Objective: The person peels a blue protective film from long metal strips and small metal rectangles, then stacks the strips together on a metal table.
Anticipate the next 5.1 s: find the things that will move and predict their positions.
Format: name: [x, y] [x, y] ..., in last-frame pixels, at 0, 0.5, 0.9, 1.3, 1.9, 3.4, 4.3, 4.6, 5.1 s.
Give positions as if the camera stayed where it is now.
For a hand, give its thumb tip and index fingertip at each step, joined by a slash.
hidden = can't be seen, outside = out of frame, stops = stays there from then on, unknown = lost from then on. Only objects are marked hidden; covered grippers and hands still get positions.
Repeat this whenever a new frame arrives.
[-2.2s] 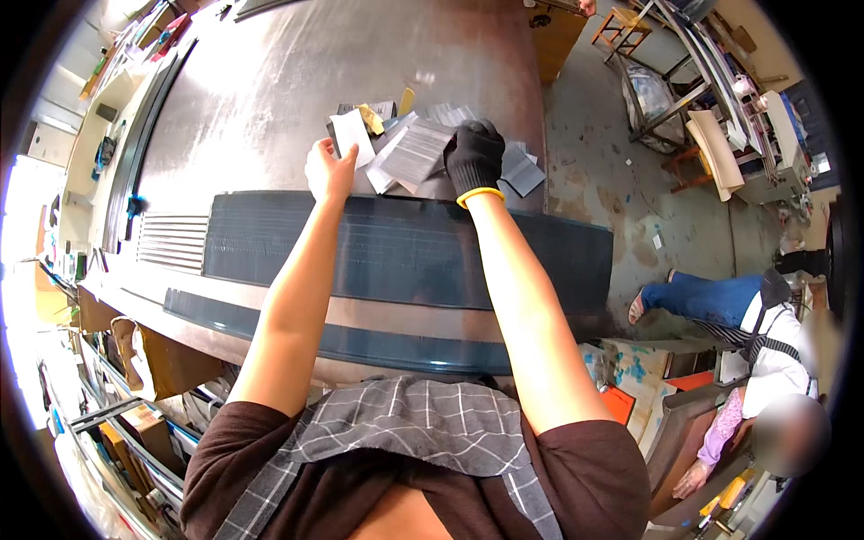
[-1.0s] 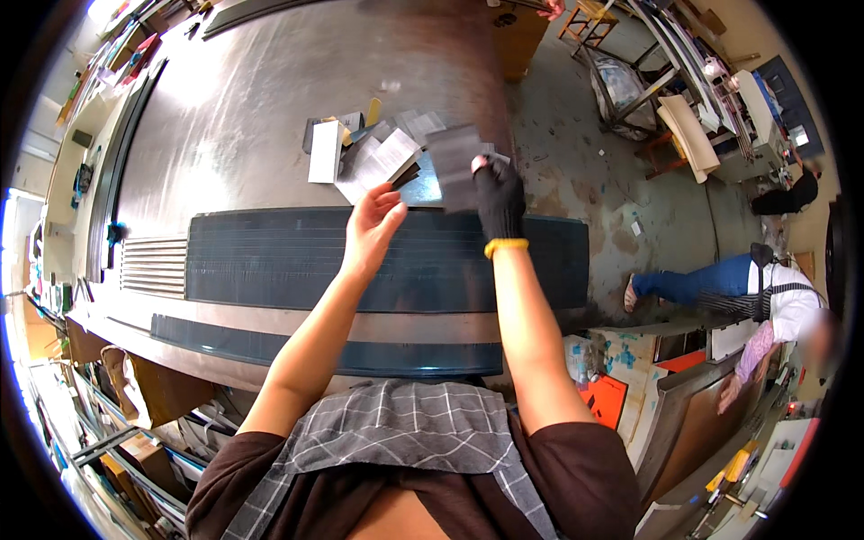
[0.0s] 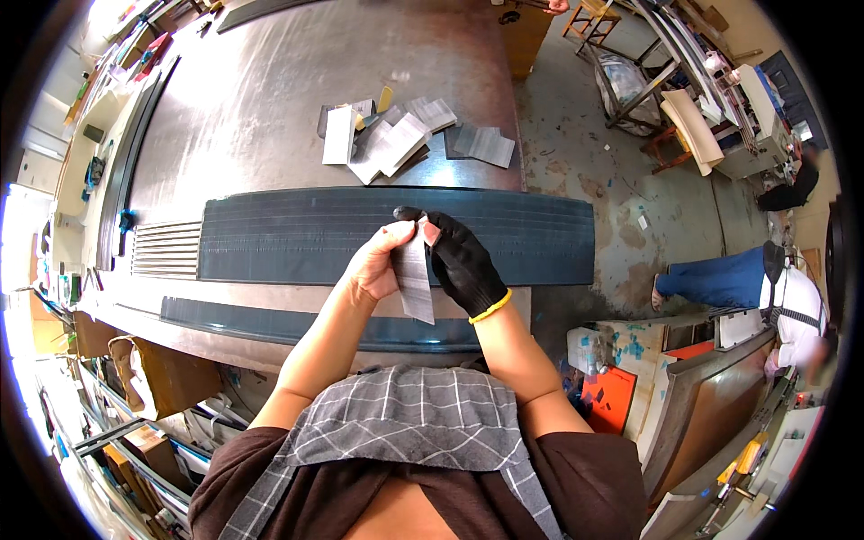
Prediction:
small metal rectangle: [413, 274] [408, 243] [367, 147] stops
small metal rectangle: [495, 148] [495, 148] [495, 148] [486, 146] [399, 254] [394, 276] [396, 279] [401, 246] [358, 132]
left hand: [408, 223]/[422, 223] [385, 193]/[395, 200] [341, 183]/[316, 169] [394, 215]/[391, 197] [392, 209]/[391, 211] [400, 225]/[414, 228] [389, 214]/[410, 231] [370, 197]/[389, 200] [365, 144]/[330, 115]
right hand: [426, 226]/[406, 221] [408, 204]/[413, 193] [425, 119]/[454, 110] [497, 149]/[505, 154] [406, 222]/[409, 210] [422, 223]/[396, 220] [423, 228]/[408, 226] [403, 207]/[409, 198] [432, 125]/[443, 109]

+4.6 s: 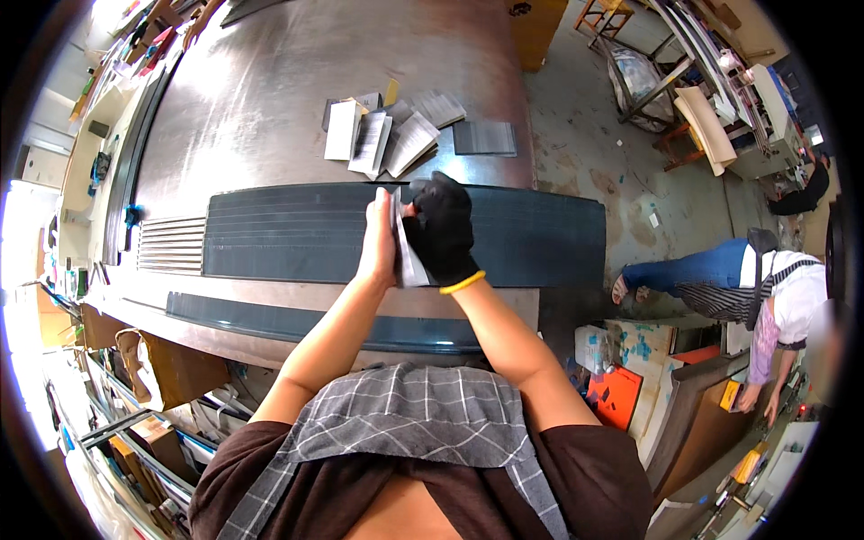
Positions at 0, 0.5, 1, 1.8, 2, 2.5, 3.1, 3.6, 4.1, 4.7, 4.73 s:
small metal rectangle: [408, 247] [365, 128] [348, 137] stops
small metal rectangle: hidden hidden [502, 140] [417, 242] [417, 261] [412, 266] [410, 264] [408, 266] [386, 151] [385, 140] [385, 140]
left hand: [376, 196]/[397, 198] [373, 139]/[336, 109] [414, 184]/[397, 151] [411, 193]/[411, 202] [414, 201]/[422, 208] [417, 209]/[424, 214] [419, 207]/[424, 216] [401, 199]/[420, 212] [357, 153]/[335, 141] [353, 214]/[365, 203] [362, 212]/[374, 202]
right hand: [410, 207]/[416, 198] [442, 120]/[454, 104] [503, 133]/[512, 134] [436, 215]/[434, 200] [446, 206]/[432, 203] [440, 211]/[412, 206] [439, 208]/[414, 201] [432, 214]/[416, 208] [409, 132]/[419, 121] [505, 136]/[518, 129] [506, 134]/[518, 130]

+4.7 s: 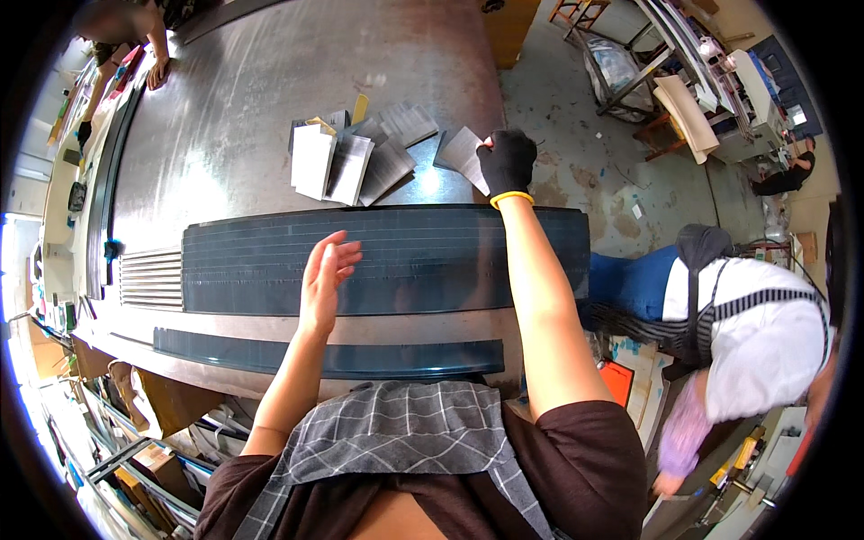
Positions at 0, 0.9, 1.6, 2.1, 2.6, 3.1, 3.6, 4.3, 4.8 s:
small metal rectangle: [466, 157] [383, 293] [385, 241] [312, 184] stops
small metal rectangle: hidden hidden hidden [463, 153] [393, 218] [384, 273] [389, 286] [359, 177] [359, 177]
small metal rectangle: hidden hidden hidden hidden hidden hidden hidden [456, 154] [408, 214]
left hand: [330, 248]/[343, 234] [371, 236]/[372, 243] [354, 209]/[360, 201] [278, 260]/[278, 249] [369, 195]/[369, 182] [360, 227]/[363, 236] [371, 240]/[375, 230] [291, 270]/[292, 256] [377, 204]/[376, 186]
right hand: [477, 146]/[490, 140] [397, 255]/[392, 241] [369, 215]/[367, 198] [453, 142]/[470, 131] [405, 182]/[410, 173] [387, 241]/[388, 223] [381, 238]/[376, 237] [453, 150]/[466, 128] [420, 182]/[426, 178]

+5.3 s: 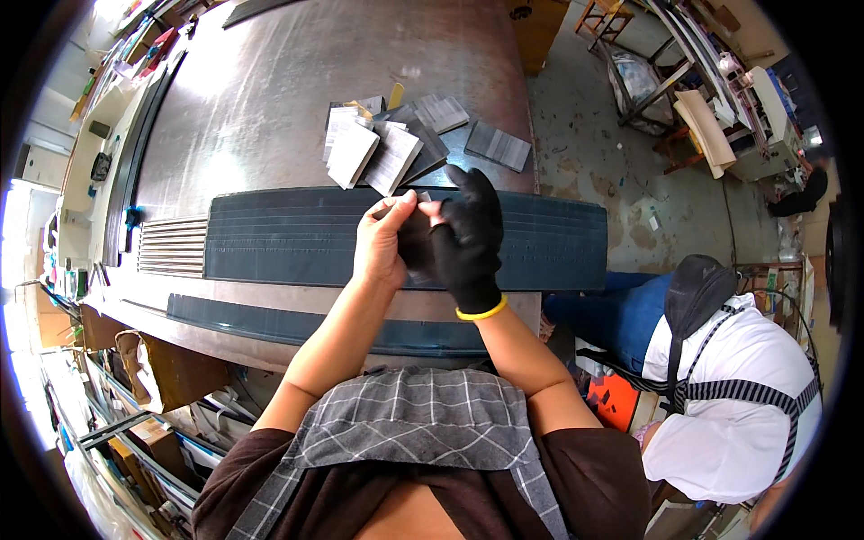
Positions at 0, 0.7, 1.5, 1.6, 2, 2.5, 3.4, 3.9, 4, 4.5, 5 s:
small metal rectangle: [419, 243] [420, 230] [377, 132] [377, 132] [377, 132] [377, 132] [377, 132] [377, 132] hidden hidden hidden
small metal rectangle: hidden hidden [493, 120] [473, 140] [435, 228] [426, 252] [414, 193] hidden hidden hidden hidden
left hand: [409, 196]/[408, 204] [412, 182]/[408, 172] [412, 198]/[407, 178] [425, 185]/[412, 162] [426, 178]/[423, 183] [417, 196]/[431, 200] [433, 210]/[404, 163] [382, 210]/[360, 179] [344, 252]/[328, 229] [192, 336]/[182, 319] [175, 322]/[170, 315]
right hand: [429, 207]/[436, 193] [421, 185]/[420, 176] [499, 120]/[508, 119] [485, 125]/[492, 128] [444, 197]/[440, 173] [442, 201]/[423, 200] [521, 212]/[535, 204] [573, 313]/[586, 304] [560, 332]/[575, 320] [447, 367]/[476, 340] [223, 354]/[225, 320]

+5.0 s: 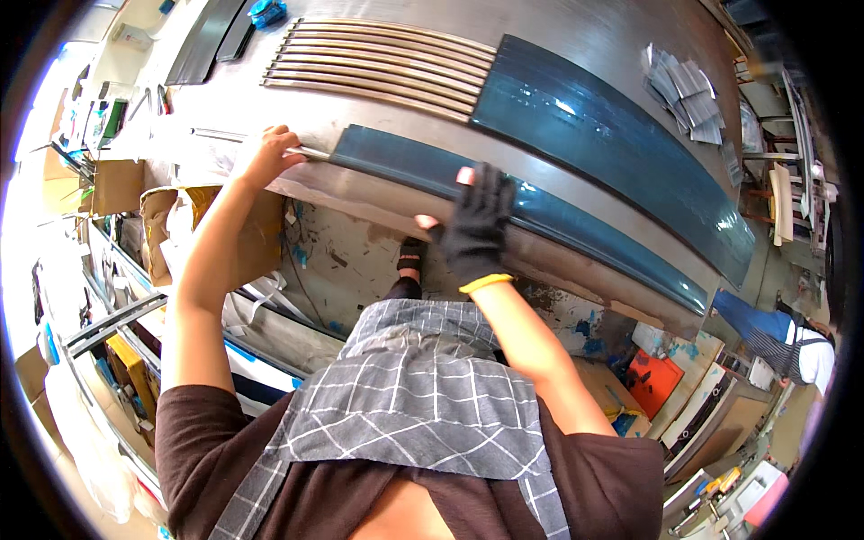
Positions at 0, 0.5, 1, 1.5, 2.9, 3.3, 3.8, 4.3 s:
left hand: [300, 157]/[296, 145] [286, 148]/[279, 135] [260, 145]/[257, 130] [298, 148]/[290, 132] [259, 151]/[254, 132] [266, 155]/[258, 141] [313, 153]/[302, 138] [303, 141]/[298, 132]
right hand: [423, 220]/[473, 169] [455, 176]/[517, 148] [697, 280]/[718, 288] [603, 237]/[645, 224] [709, 279]/[722, 293] [694, 261]/[718, 267] [410, 146]/[453, 104] [253, 128]/[288, 74]

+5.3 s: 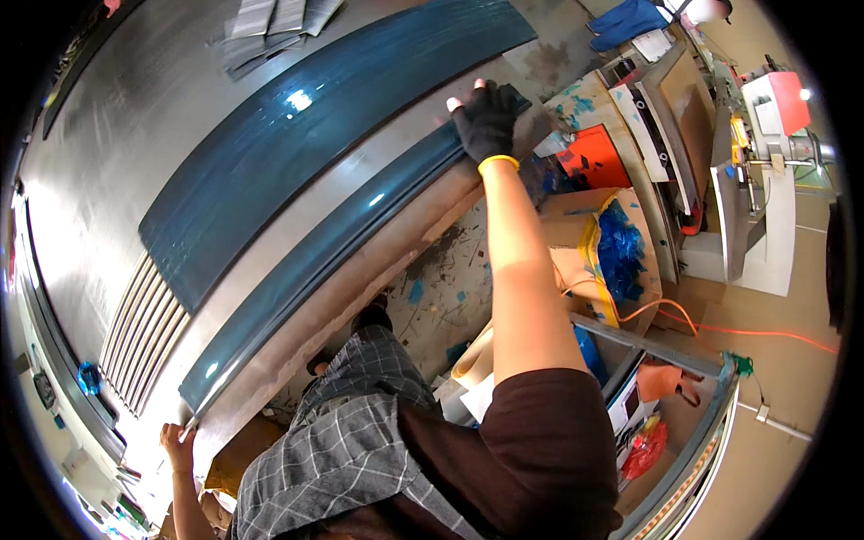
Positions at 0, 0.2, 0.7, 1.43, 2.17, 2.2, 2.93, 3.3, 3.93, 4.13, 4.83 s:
blue protective film: [337, 236] [337, 236] [337, 236] [337, 236] [337, 236] [337, 236] [337, 236] [337, 236] [338, 219] [335, 224] [384, 180]
left hand: [191, 433]/[182, 433] [191, 442]/[181, 441] [202, 426]/[189, 425] [201, 417]/[188, 421] stops
right hand: [451, 102]/[483, 80] [490, 80]/[514, 70] [329, 256]/[324, 206] [206, 393]/[205, 387] [204, 384]/[208, 375] [205, 385]/[209, 376] [208, 389]/[211, 377] [206, 389]/[210, 377] [207, 385]/[208, 376] [206, 394]/[207, 386] [177, 380]/[188, 392]

